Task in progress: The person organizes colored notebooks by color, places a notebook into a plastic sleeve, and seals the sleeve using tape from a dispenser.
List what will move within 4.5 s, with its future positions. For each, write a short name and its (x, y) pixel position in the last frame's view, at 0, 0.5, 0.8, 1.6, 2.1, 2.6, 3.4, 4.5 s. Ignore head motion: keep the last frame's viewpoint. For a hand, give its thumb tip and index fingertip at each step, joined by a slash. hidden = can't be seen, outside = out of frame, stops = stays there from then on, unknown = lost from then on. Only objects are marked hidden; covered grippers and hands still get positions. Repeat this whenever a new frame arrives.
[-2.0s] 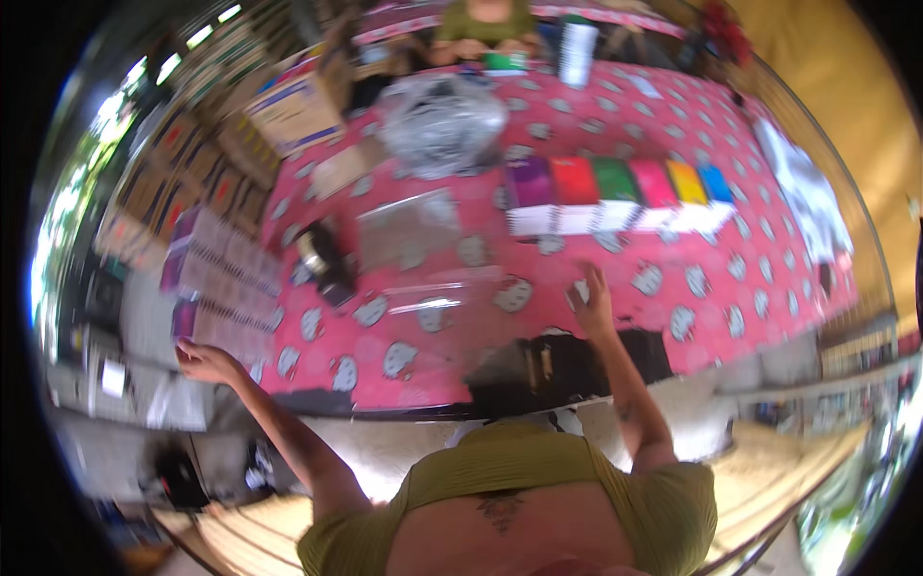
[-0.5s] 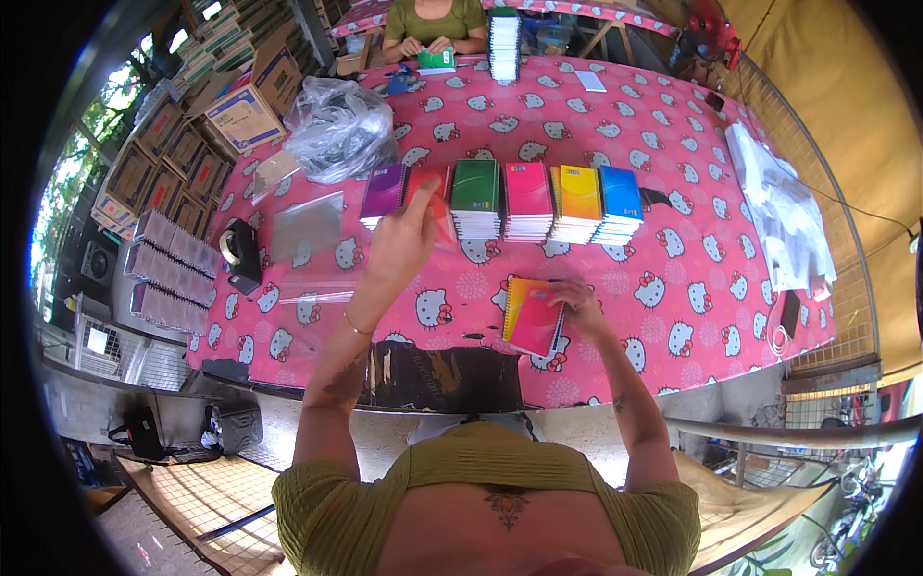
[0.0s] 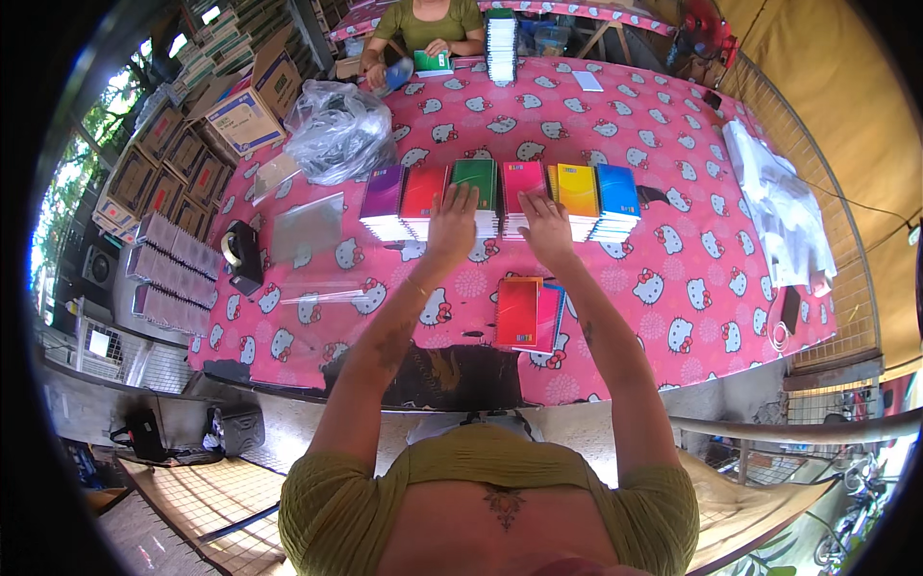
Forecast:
bundle of colored spiral notebooks: (528, 314) (525, 313) (518, 314) (518, 314) (526, 318) (489, 321) (437, 316) (385, 315)
green spiral notebook: (473, 184) (515, 311) (517, 310) hidden hidden hidden hidden hidden
pink spiral notebook: (524, 186) (541, 319) (541, 319) hidden hidden hidden hidden hidden
red spiral notebook: (423, 192) (423, 192) (419, 192) (513, 311) hidden hidden hidden hidden
yellow spiral notebook: (575, 189) (575, 189) (563, 191) (525, 276) hidden hidden hidden hidden
blue spiral notebook: (617, 190) (617, 190) (617, 190) (593, 245) (538, 318) hidden hidden hidden
purple spiral notebook: (382, 192) (382, 192) (382, 192) (366, 202) (506, 325) (490, 318) hidden hidden
left hand: (474, 211)/(476, 192) (498, 336)/(506, 322) (417, 228)/(419, 198) (367, 227)/(368, 202) (528, 279)/(510, 264) (452, 352)/(458, 323) (445, 341)/(434, 288) (388, 330)/(364, 288)
right hand: (525, 223)/(519, 196) (553, 290)/(553, 273) (568, 237)/(560, 219) (588, 256)/(583, 240) (560, 307)/(571, 302) (490, 307)/(484, 305) (421, 337)/(461, 289) (395, 332)/(398, 290)

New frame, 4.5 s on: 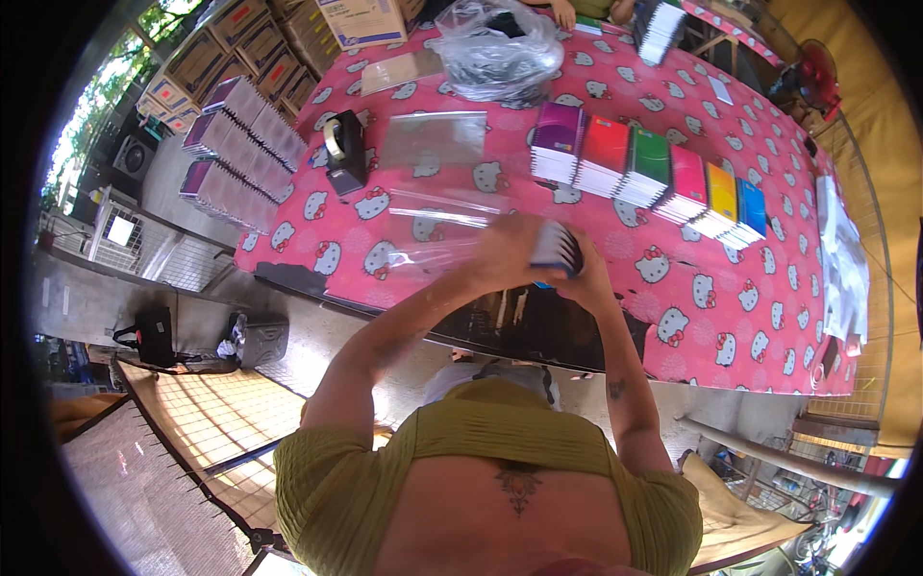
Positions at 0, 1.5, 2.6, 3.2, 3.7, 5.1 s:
bundle of colored spiral notebooks: (554, 251) (469, 218) (475, 217) (466, 214) stops
clear plastic sleeve: (440, 238) (425, 221) (476, 221) (467, 216) stops
left hand: (551, 267)/(535, 215) (420, 213)/(421, 210) (463, 216)/(464, 210) (458, 226)/(464, 212) (339, 164)/(341, 166) (465, 234)/(448, 228)
right hand: (549, 271)/(566, 229) (488, 250)/(491, 234) (438, 262)/(448, 230) (479, 242)/(478, 218) (482, 251)/(481, 222) (470, 241)/(477, 217)

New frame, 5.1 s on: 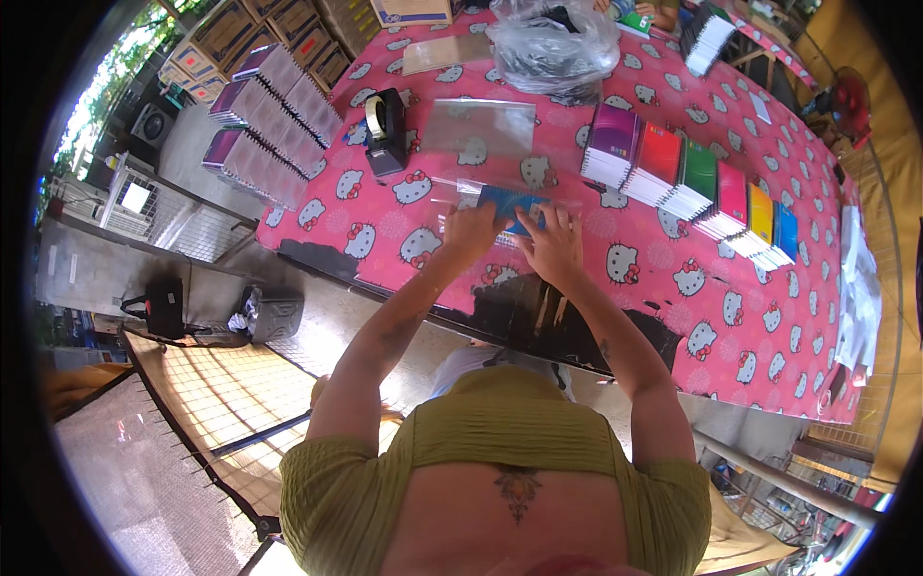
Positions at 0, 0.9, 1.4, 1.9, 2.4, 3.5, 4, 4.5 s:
bundle of colored spiral notebooks: (513, 213) (496, 211) (496, 217) (495, 221) (491, 223) (507, 218) stops
clear plastic sleeve: (511, 215) (497, 204) (495, 210) (494, 214) (492, 205) (509, 203) stops
left hand: (508, 228)/(491, 221) (379, 145)/(375, 146) (378, 154)/(374, 154) (377, 159)/(373, 156) (475, 190)/(488, 179) (503, 199)/(510, 174) (474, 198)/(472, 152) (493, 185)/(524, 183)
right hand: (514, 237)/(523, 213) (516, 219)/(517, 198) (489, 221)/(492, 194) (479, 216)/(485, 186) (478, 219)/(475, 196) (515, 189)/(516, 173) (520, 211)/(540, 169) (513, 204)/(512, 187)

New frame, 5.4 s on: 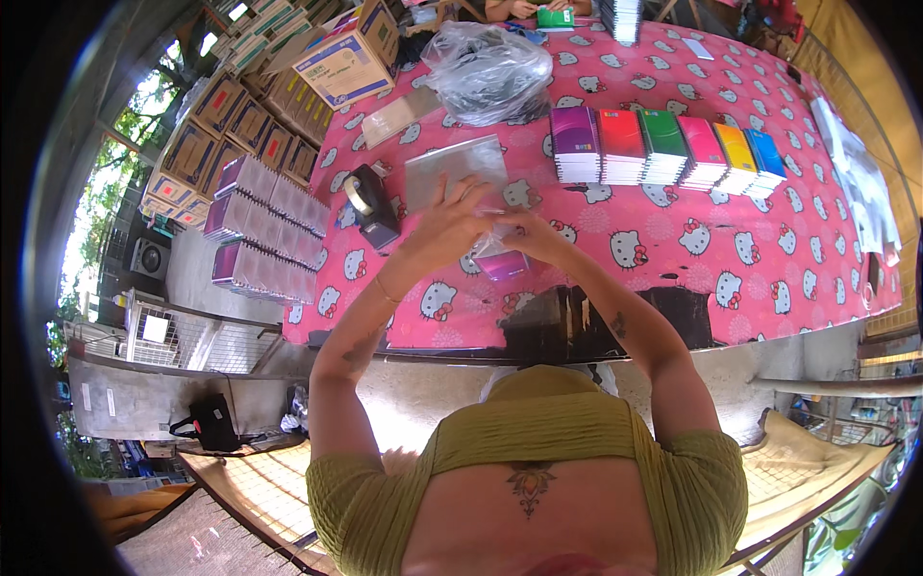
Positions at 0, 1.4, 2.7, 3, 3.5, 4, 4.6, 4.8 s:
left hand: (474, 233)/(486, 227) (465, 223)/(476, 216) (441, 234)/(442, 227) (470, 220)/(473, 215) (512, 228)/(513, 208) (475, 224)/(473, 207) (481, 220)/(485, 209) (487, 223)/(490, 213)
right hand: (504, 243)/(492, 217) (498, 243)/(478, 219) (503, 244)/(477, 224) (502, 246)/(497, 220) (500, 253)/(500, 205) (502, 225)/(499, 208) (491, 200)/(490, 180) (485, 200)/(482, 176)

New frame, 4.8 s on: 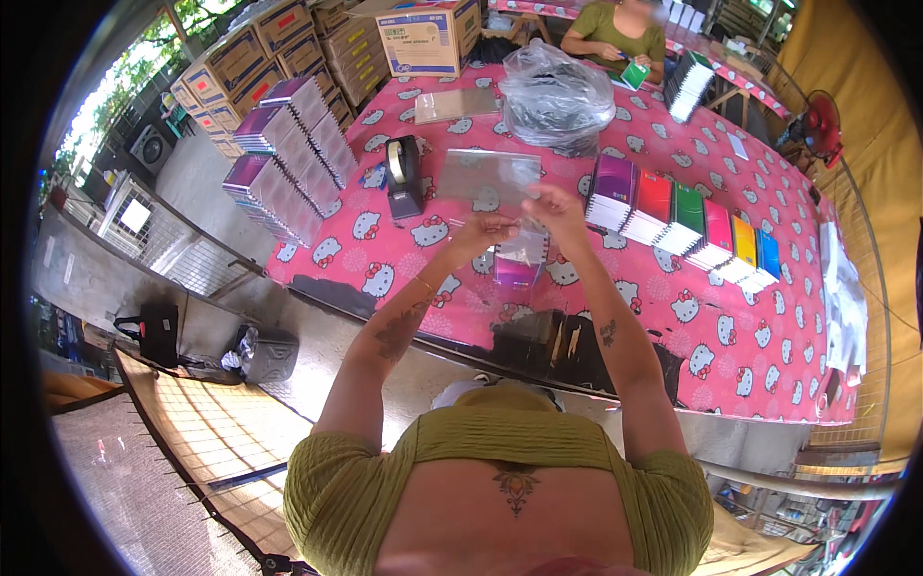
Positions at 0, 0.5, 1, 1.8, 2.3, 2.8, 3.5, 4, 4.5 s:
left hand: (516, 230)/(519, 223) (508, 212)/(516, 201) (512, 268)/(517, 243) (517, 225)/(512, 222) (393, 191)/(392, 190) (415, 178)/(412, 182) (479, 213)/(476, 211) (521, 238)/(510, 230) (537, 253)/(532, 219)
right hand: (525, 208)/(528, 187) (528, 226)/(528, 210) (526, 265)/(525, 247) (533, 246)/(550, 223) (527, 246)/(543, 225) (530, 247)/(547, 228) (530, 247)/(546, 227) (528, 249)/(542, 226) (538, 269)/(541, 250)

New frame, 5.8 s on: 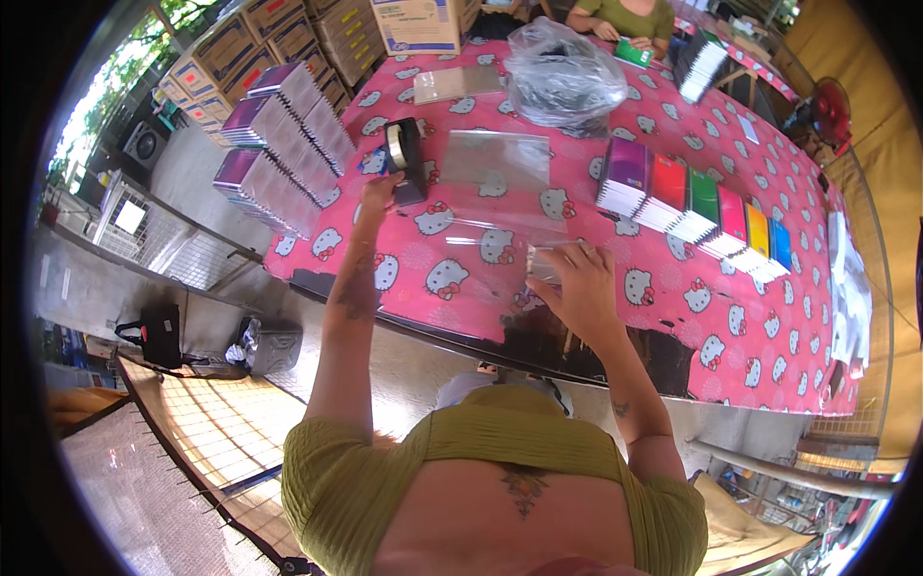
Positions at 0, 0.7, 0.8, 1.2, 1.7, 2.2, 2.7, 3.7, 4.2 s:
left hand: (397, 178)/(396, 179) (519, 250)/(530, 239) (529, 253)/(541, 244) (546, 254)/(555, 253) (551, 242)/(540, 196) (550, 279)/(552, 245) (543, 255)/(543, 247) (543, 236)/(542, 235) (387, 176)/(384, 175)
right hand: (540, 279)/(545, 250) (528, 276)/(537, 254) (531, 276)/(539, 253) (558, 307)/(561, 271) (564, 263)/(567, 240) (563, 290)/(560, 247) (559, 262)/(563, 243) (558, 252)/(559, 239) (554, 252)/(556, 238)

